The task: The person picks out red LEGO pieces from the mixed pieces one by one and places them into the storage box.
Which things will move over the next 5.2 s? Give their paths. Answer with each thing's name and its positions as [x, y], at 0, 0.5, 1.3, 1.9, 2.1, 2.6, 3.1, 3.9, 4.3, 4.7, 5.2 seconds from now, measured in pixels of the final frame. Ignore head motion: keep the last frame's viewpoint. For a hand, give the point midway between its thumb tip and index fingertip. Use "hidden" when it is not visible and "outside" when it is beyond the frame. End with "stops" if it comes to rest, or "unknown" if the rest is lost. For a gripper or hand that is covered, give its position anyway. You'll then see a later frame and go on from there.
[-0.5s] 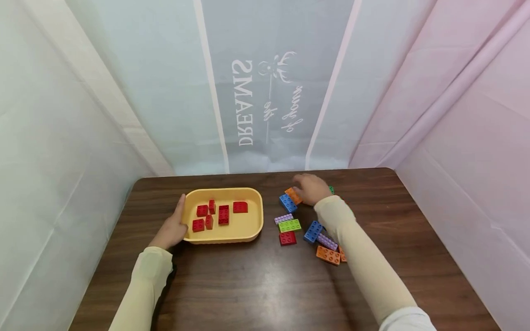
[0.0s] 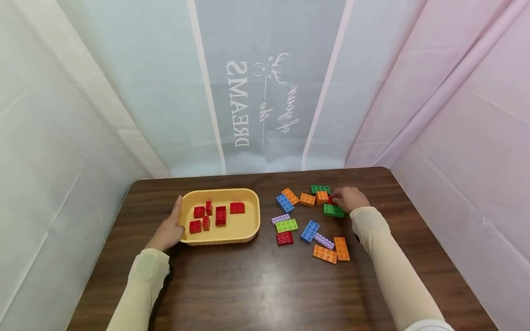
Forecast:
red LEGO brick: [332, 200] [339, 197] [337, 189] [303, 191] [291, 193] [262, 196] [238, 211] [235, 221] stops
right hand: [338, 199] [346, 198] [340, 191] [306, 194] [294, 194] [264, 198] [240, 214] [237, 222] [252, 203] [284, 223] [279, 247]

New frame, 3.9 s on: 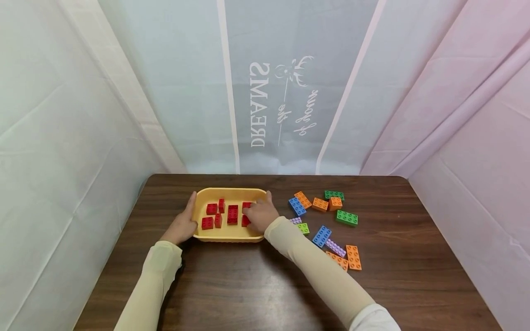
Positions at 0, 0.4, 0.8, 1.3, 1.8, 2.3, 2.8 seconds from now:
red LEGO brick: [295, 242] [295, 242] [295, 242] [288, 247] [290, 223] [298, 202] hidden
right hand: [249, 222] [265, 204] [297, 227] [290, 250] [291, 226] [297, 204] unknown

